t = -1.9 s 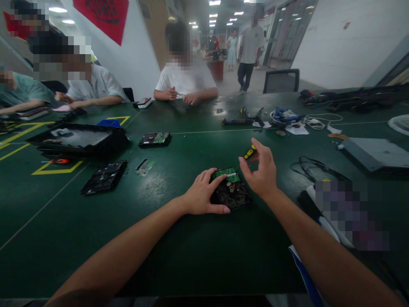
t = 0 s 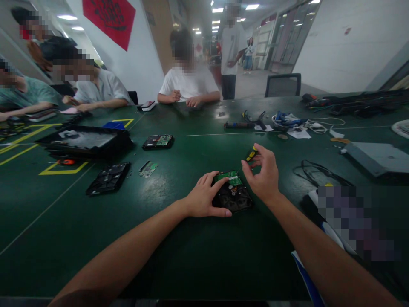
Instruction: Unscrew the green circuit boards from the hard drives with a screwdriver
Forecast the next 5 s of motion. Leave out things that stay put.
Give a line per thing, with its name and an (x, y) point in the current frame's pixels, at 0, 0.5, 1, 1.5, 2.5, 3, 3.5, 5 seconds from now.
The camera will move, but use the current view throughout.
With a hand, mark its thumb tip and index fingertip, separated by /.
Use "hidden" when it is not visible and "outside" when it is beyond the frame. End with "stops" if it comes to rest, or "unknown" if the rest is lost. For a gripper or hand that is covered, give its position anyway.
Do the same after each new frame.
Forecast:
black and yellow screwdriver: (251, 156) (249, 156) (251, 155) (249, 155) (249, 155) (252, 157) (265, 162) (255, 168)
hard drive with green circuit board: (232, 191) (232, 192) (232, 191) (231, 191) (231, 191) (231, 192) (231, 192) (219, 187)
right hand: (246, 163)/(255, 143) (247, 162)/(255, 142) (246, 162)/(256, 142) (246, 162)/(256, 143) (245, 163)/(256, 141) (245, 162)/(257, 143) (260, 155)/(264, 150) (250, 167)/(251, 166)

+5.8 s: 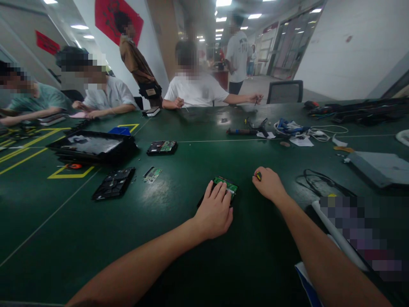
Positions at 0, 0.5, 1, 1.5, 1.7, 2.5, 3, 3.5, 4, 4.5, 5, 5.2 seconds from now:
black and yellow screwdriver: (258, 177) (257, 177) (257, 177) (257, 177) (258, 177) (237, 187) (241, 183) (260, 169) (250, 167) (248, 173) (247, 170) (245, 170)
left hand: (234, 208)/(232, 192) (231, 213)/(231, 196) (229, 209)/(229, 197) (222, 208)/(225, 193) (222, 207)/(224, 193) (219, 209)/(223, 192) (219, 210)/(222, 192) (219, 206)/(222, 185) (219, 207)/(222, 185) stops
right hand: (254, 175)/(255, 174) (254, 175)/(254, 176) (255, 175)/(254, 176) (253, 176)/(254, 177) (254, 176)/(254, 177) (233, 188)/(231, 191) (237, 185)/(234, 181) (251, 169)/(255, 159) (245, 173)/(253, 152) (240, 179)/(248, 156) stops

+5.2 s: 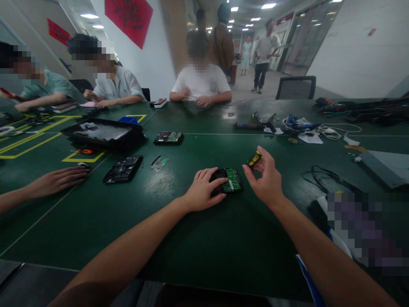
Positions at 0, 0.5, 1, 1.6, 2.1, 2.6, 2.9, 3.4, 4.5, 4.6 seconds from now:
left hand: (223, 196)/(227, 180) (223, 196)/(228, 179) (223, 196)/(228, 179) (224, 195)/(229, 181) (226, 193)/(231, 179) (230, 190)/(234, 177) stops

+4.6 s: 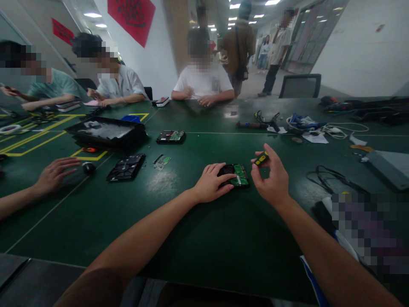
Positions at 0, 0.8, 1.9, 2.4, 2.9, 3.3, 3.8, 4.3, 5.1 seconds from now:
black and yellow screwdriver: (259, 160) (269, 159) (267, 159) stops
black hard drive without circuit board: (127, 167) (127, 167) (127, 167) (127, 167) (127, 167) (127, 166) (134, 167) (140, 165) (137, 171)
loose green circuit board: (162, 161) (162, 161) (153, 169) (178, 157) (161, 158) stops
left hand: (231, 187)/(236, 176) (211, 167)/(207, 156) (186, 163)/(169, 166) (195, 158)/(185, 158) (186, 155)/(174, 154) (133, 166)/(126, 161) (156, 156)/(140, 155) (159, 160)/(150, 155) (151, 172)/(140, 166)
right hand: (253, 166)/(264, 145) (257, 163)/(277, 146) (256, 163)/(275, 146) stops

